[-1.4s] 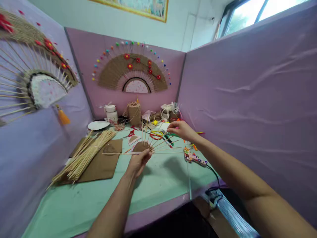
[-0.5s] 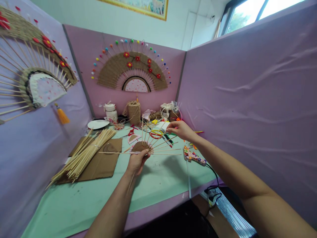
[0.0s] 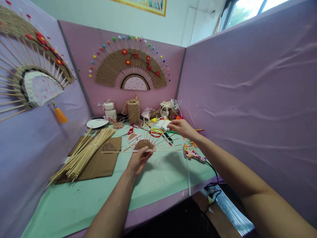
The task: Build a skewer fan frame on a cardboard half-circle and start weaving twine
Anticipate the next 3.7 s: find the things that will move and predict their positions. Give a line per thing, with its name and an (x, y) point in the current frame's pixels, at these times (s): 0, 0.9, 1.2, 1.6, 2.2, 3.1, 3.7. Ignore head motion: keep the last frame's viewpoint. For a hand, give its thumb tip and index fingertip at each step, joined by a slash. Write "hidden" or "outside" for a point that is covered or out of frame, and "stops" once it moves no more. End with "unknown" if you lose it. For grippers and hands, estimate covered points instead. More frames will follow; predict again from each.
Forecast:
cardboard half-circle fan frame with skewers: (144, 145) (151, 168) (154, 168) (153, 169) (151, 172) stops
left hand: (148, 147)/(147, 145) (147, 168)/(151, 165) (147, 168)/(154, 168) (148, 177)/(154, 178) (161, 183)/(164, 177) (155, 195)/(158, 187) (138, 207)/(132, 213)
right hand: (167, 126)/(168, 129) (191, 138)/(187, 140) (194, 144)/(190, 146) (193, 153)/(190, 154) (177, 179)/(174, 178) (164, 196)/(157, 188) (160, 199)/(154, 188)

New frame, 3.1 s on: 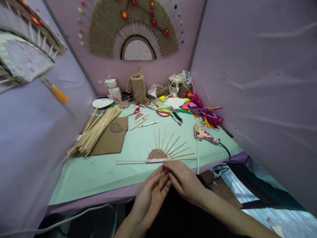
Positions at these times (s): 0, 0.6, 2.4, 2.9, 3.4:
handful of bamboo skewers: hidden hidden hidden (55, 65) (123, 108)
left hand: (161, 173)/(164, 166) (143, 186)/(136, 191) unknown
right hand: (171, 174)/(163, 167) (166, 175)/(161, 166) (162, 175)/(156, 176) stops

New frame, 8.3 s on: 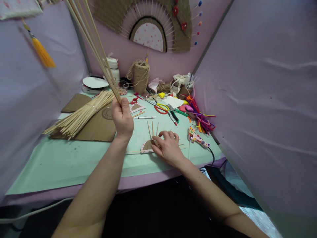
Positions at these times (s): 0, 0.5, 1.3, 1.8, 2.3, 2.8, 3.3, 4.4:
handful of bamboo skewers: (104, 64) (91, 57) (80, 64) (93, 74) (95, 74) (109, 89) (131, 93) (134, 87)
short bamboo stick pieces: (139, 114) (139, 114) (122, 116) (139, 121) (140, 125) (138, 120) (146, 105) (159, 88)
left hand: (124, 97)/(127, 102) (108, 87)/(112, 98) (101, 89)/(103, 98) (109, 93)/(110, 101) (111, 95)/(112, 102) (118, 100)/(119, 104) (137, 104)/(140, 106) (135, 101)/(142, 105)
right hand: (151, 144)/(152, 139) (147, 121)/(146, 118) (128, 117)/(126, 119) (140, 112)/(142, 111) (140, 120)/(141, 120) (143, 116)/(143, 118) (151, 113)/(144, 112) (159, 92)/(156, 98)

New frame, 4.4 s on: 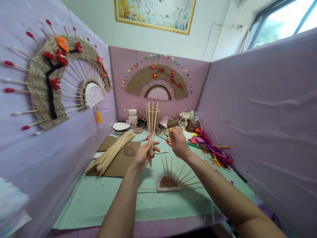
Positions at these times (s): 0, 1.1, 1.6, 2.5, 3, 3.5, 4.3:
handful of bamboo skewers: (152, 131) (153, 133) (179, 125) (167, 139) (163, 140) (154, 147) (150, 133)
right hand: (170, 133)/(168, 137) (155, 131)/(158, 135) (174, 127)/(179, 131) (164, 139)/(170, 141) (160, 140)/(163, 143) (159, 147)/(159, 149) (158, 150)/(155, 142)

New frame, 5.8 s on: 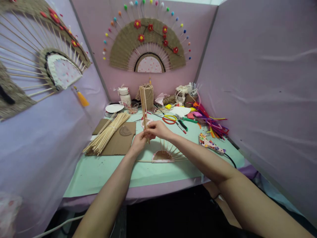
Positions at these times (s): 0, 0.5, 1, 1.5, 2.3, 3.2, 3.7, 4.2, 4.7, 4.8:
green-handled pruning shears: (182, 121) (182, 121) (182, 121) (182, 121) (190, 112) (139, 150) (168, 128) (162, 127) stops
right hand: (145, 131)/(149, 134) (147, 130)/(149, 134) (144, 130)/(147, 133) (145, 131)/(147, 132) (186, 112)/(189, 112) (134, 165)/(137, 165) (171, 138)/(171, 136) (166, 134)/(167, 131) stops

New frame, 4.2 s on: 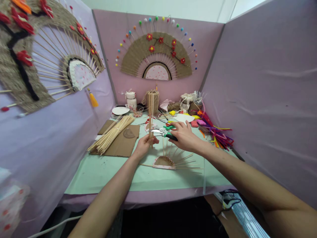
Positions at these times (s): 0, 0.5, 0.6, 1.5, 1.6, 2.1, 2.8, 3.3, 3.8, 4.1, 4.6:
handful of bamboo skewers: (151, 122) (151, 122) (152, 122) (151, 121) (151, 122) (150, 122) (151, 135) stops
green-handled pruning shears: (166, 132) (165, 132) (165, 132) (164, 132) (163, 132) (164, 130) (173, 120) (170, 129) (168, 130) stops
right hand: (169, 139)/(170, 137) (167, 140)/(169, 138) (168, 140)/(169, 138) (176, 135)/(166, 128) (176, 135)/(166, 129) (173, 135)/(167, 130) (179, 127)/(173, 120) (176, 138)/(168, 126) stops

